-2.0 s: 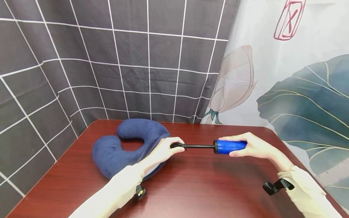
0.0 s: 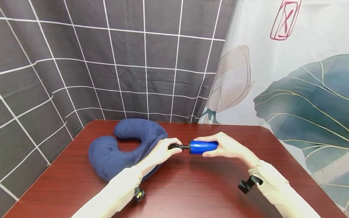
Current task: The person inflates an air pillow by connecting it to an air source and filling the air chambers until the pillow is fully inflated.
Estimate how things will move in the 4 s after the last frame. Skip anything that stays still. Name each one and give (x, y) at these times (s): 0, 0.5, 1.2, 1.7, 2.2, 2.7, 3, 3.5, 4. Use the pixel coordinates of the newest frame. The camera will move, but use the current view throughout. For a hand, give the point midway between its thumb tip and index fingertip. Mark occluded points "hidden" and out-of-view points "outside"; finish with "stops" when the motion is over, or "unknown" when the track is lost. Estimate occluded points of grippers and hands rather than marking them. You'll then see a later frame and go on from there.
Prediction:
blue hand pump with black nozzle: (196, 147) (193, 148) (218, 148) (195, 149) (198, 148) (218, 148) (209, 147) (192, 148) (210, 147)
right hand: (202, 149) (199, 149) (227, 151) (201, 150) (205, 150) (229, 150) (218, 149) (198, 150) (220, 149)

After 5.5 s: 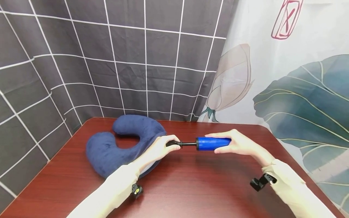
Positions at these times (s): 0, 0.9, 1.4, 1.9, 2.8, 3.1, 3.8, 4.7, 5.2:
blue hand pump with black nozzle: (203, 144) (225, 144) (200, 145) (197, 145) (197, 148) (197, 148) (196, 150) (196, 155) (194, 161)
left hand: (183, 146) (188, 146) (189, 146) (188, 147) (178, 146) (170, 146) (161, 145) stops
right hand: (214, 145) (238, 143) (207, 146) (203, 147) (192, 149) (191, 149) (190, 151) (189, 155) (188, 159)

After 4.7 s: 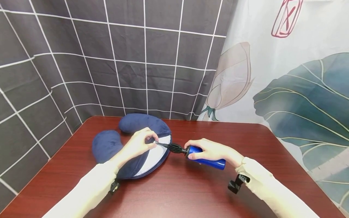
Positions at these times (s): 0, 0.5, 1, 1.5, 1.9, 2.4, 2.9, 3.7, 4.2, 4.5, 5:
blue hand pump with black nozzle: (195, 154) (194, 160) (194, 154) (194, 163) (200, 161) (211, 158) (223, 156) (225, 156) stops
right hand: (189, 154) (188, 158) (190, 155) (188, 161) (194, 159) (205, 153) (219, 152) (221, 150) (221, 150) (221, 149) (206, 140)

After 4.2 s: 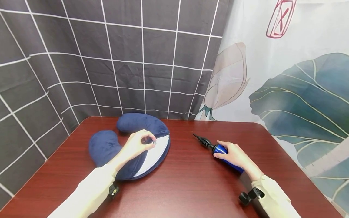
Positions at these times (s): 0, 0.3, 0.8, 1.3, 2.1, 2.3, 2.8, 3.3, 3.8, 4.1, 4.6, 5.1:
right hand: (218, 148) (219, 148) (203, 139) (178, 136) (160, 139) (159, 141) (157, 143) stops

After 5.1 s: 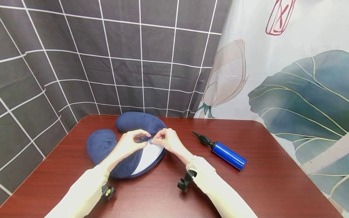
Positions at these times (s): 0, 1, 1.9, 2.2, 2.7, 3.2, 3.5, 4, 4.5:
left hand: (150, 140) (151, 140) (152, 140) (153, 139) (153, 139) (154, 141) (154, 142) (158, 146) (160, 152)
right hand: (155, 142) (154, 141) (161, 135) (162, 135) (168, 141) (168, 144) (168, 146) (168, 143) (175, 133)

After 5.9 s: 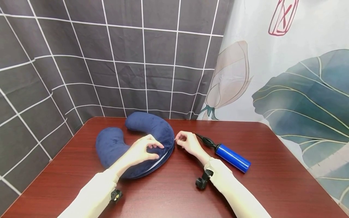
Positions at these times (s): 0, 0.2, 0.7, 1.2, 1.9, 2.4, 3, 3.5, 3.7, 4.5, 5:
navy U-shaped inflatable neck pillow: (139, 147) (139, 146) (139, 147) (139, 147) (140, 144) (141, 141) stops
left hand: (163, 153) (163, 153) (163, 153) (159, 153) (154, 155) (161, 148) (154, 153) (154, 155) (154, 155) (156, 153) (161, 151)
right hand: (179, 142) (178, 144) (177, 149) (174, 149) (175, 143) (177, 138) (176, 137) (178, 139) (178, 141) (176, 145) (178, 142)

